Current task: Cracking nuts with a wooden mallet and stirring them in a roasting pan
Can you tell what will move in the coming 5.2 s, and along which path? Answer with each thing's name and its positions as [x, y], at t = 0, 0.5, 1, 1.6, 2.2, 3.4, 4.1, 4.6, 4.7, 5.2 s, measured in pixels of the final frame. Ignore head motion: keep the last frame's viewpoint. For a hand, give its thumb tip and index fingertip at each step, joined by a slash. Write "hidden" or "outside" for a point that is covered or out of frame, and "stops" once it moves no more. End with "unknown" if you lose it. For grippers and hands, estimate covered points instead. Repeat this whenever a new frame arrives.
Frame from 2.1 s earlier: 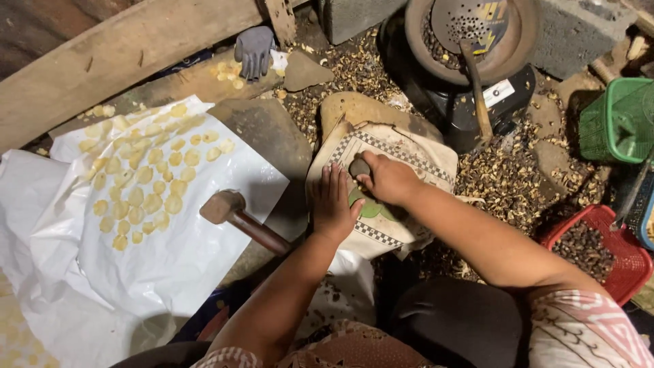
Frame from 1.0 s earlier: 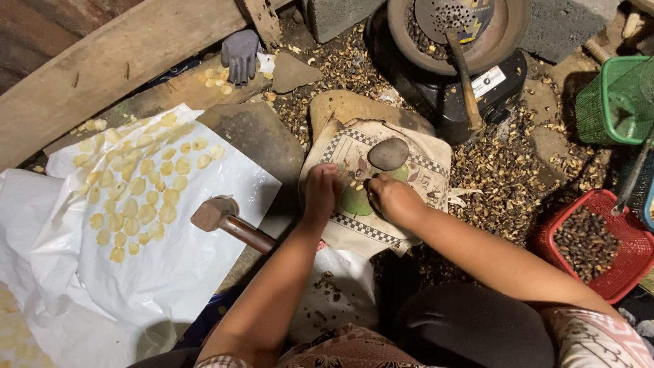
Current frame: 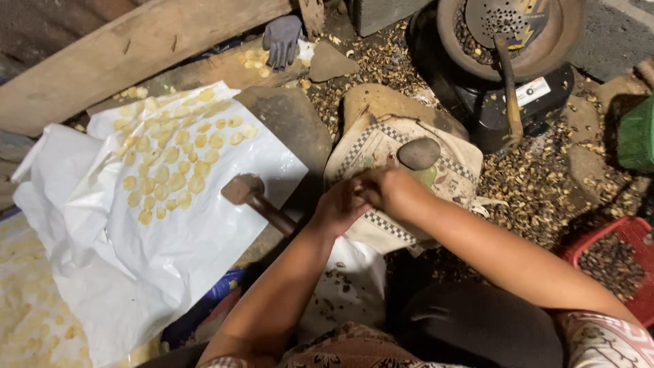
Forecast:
wooden-handled mallet: [255, 199] [255, 199] [253, 183] [224, 134] [221, 162] [212, 162] [209, 173] [213, 188] [223, 190] [211, 186]
handful of nut kernels: [295, 181] [154, 175] [195, 185] [185, 196] [188, 190] hidden hidden hidden hidden hidden
left hand: [356, 187]/[364, 182] [139, 151]/[167, 144] [192, 187]/[194, 178] [213, 166]/[201, 153] [186, 193]/[180, 187] [181, 203]/[178, 199] [188, 203]/[182, 201] [178, 210]/[172, 201] [177, 218]/[166, 203] [172, 216]/[165, 213]
right hand: [364, 193]/[367, 183] [280, 200]/[285, 188] [249, 203]/[270, 192] [210, 159]/[228, 162] [217, 174]/[240, 166] [209, 177]/[233, 168] [205, 187]/[228, 178] [212, 207]/[235, 193] [216, 207]/[239, 189] [205, 204]/[229, 190]

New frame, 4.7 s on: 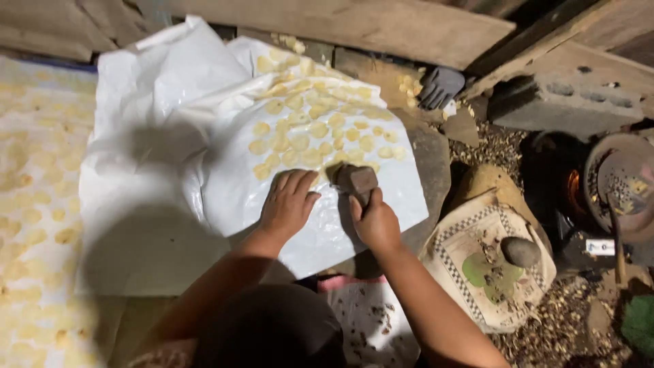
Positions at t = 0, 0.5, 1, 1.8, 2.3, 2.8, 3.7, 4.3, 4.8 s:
wooden-handled mallet: [361, 185] [358, 176] [362, 188] [333, 170] [348, 167] [319, 191] [315, 200] [330, 194] [381, 204]
left hand: [316, 189]/[317, 170] [312, 184]/[309, 178] [314, 184]/[310, 180] [291, 188]/[296, 183] [304, 198]/[301, 176] [267, 187]/[270, 171] [268, 184]/[272, 169] [267, 185]/[274, 171] [291, 174]/[269, 141]
right hand: [351, 198]/[374, 191] [349, 192]/[370, 189] [351, 209]/[365, 209] [332, 191]/[351, 190] [346, 192]/[364, 194] [321, 215]/[339, 202] [315, 218]/[336, 208] [331, 220]/[350, 211] [375, 223]/[393, 218]

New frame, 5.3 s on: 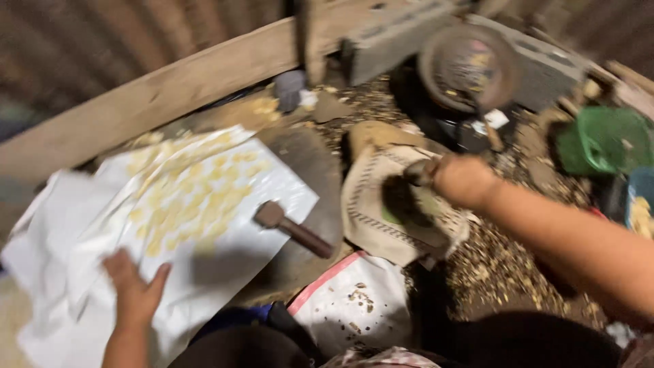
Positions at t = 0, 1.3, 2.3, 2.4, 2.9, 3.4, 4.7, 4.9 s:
perforated skimmer with wooden handle: [475, 90] [489, 66] [500, 81] [502, 81] [465, 93] [471, 89] [464, 92] [435, 106]
handful of roasted nuts: hidden hidden hidden hidden hidden [527, 68] [498, 68] [462, 80]
left hand: [169, 269]/[129, 250] [293, 281]/[303, 260] [293, 281]/[302, 261] [297, 283]/[303, 260] [300, 294]/[297, 260] [305, 294]/[299, 258] [389, 125]/[392, 121] [373, 114]/[387, 116]
right hand: [436, 183]/[440, 177] [509, 128]/[515, 111] [524, 125]/[517, 120] [524, 126]/[518, 120] [503, 137]/[505, 133] [506, 136]/[509, 133] [519, 152]/[518, 144] [518, 171]/[513, 154]

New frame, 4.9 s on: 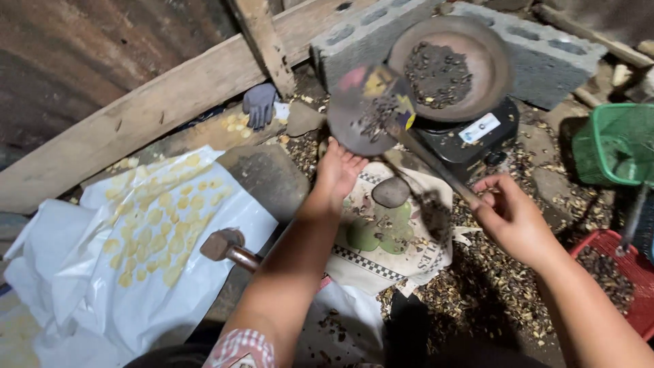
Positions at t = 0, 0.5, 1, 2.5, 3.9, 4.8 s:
round grey stone: [390, 192] [390, 192] [390, 192] [397, 214] [382, 209] [369, 214]
perforated skimmer with wooden handle: [391, 128] [506, 59] [465, 77] [450, 99] stops
handful of roasted nuts: [374, 119] [369, 211] hidden [365, 225] [365, 225] [359, 215]
left hand: [330, 135]/[351, 134] [358, 206]/[359, 202] [362, 221]/[360, 215] [368, 224]/[363, 218] [356, 223]/[353, 217] [357, 221]/[353, 218]
right hand: [480, 209]/[477, 187] [512, 134]/[527, 121] [483, 141]/[488, 132] [395, 225]/[398, 202] [382, 218]/[383, 197] [372, 224]/[371, 203]

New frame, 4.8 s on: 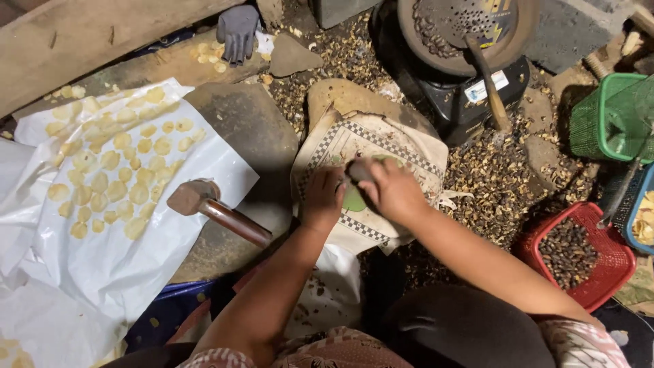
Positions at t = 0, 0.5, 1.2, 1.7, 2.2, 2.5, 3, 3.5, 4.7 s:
round grey stone: [360, 172] [369, 175] [353, 170] [354, 168] [364, 167] [331, 181] [341, 171] [416, 157] [416, 157]
handful of roasted nuts: [353, 173] [349, 168] hidden hidden hidden hidden hidden [355, 194] [365, 190]
left hand: [347, 179]/[343, 175] [352, 180]/[348, 157] [340, 185]/[337, 176] [347, 181]/[338, 169] [342, 183]/[337, 174] [330, 193]/[317, 167] [341, 197]/[323, 169] [343, 200]/[329, 172] [359, 194]/[363, 188]
right hand: [363, 183]/[364, 159] [370, 184]/[372, 161] [357, 180]/[354, 158] [357, 183]/[358, 158] [362, 180]/[366, 157] [335, 191]/[334, 172] [341, 187]/[341, 165] [370, 174]/[369, 169] [367, 210]/[367, 204]

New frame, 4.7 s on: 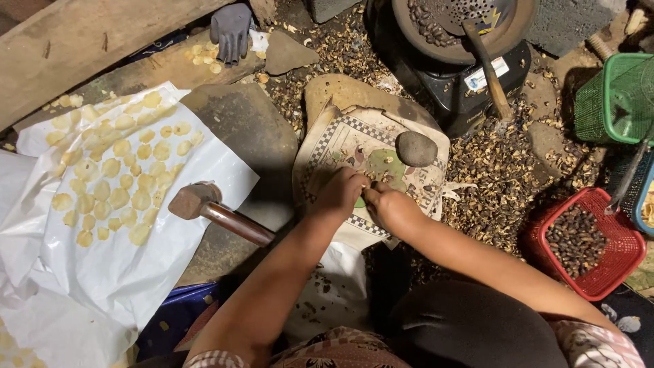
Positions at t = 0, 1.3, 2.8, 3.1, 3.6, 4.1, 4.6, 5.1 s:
wooden-handled mallet: [214, 212] [214, 212] [214, 212] [199, 207] [256, 189] [214, 110] [208, 129] [175, 123]
handful of roasted nuts: [368, 185] hidden [210, 183] [88, 200] [155, 182] [146, 186] [151, 188] [152, 193]
left hand: [361, 189]/[365, 183] [377, 258]/[377, 259] [217, 172]/[229, 150] [80, 179]/[93, 183] [156, 184]/[154, 176] [191, 160]/[180, 144] [154, 188]/[142, 181] [187, 166]/[187, 164]
right hand: [370, 205]/[370, 199] [440, 213]/[427, 215] [330, 215]/[323, 197] [207, 233]/[225, 210] [244, 208]/[268, 201] [200, 152]/[202, 139] [197, 152]/[228, 138] [166, 160]/[173, 167]

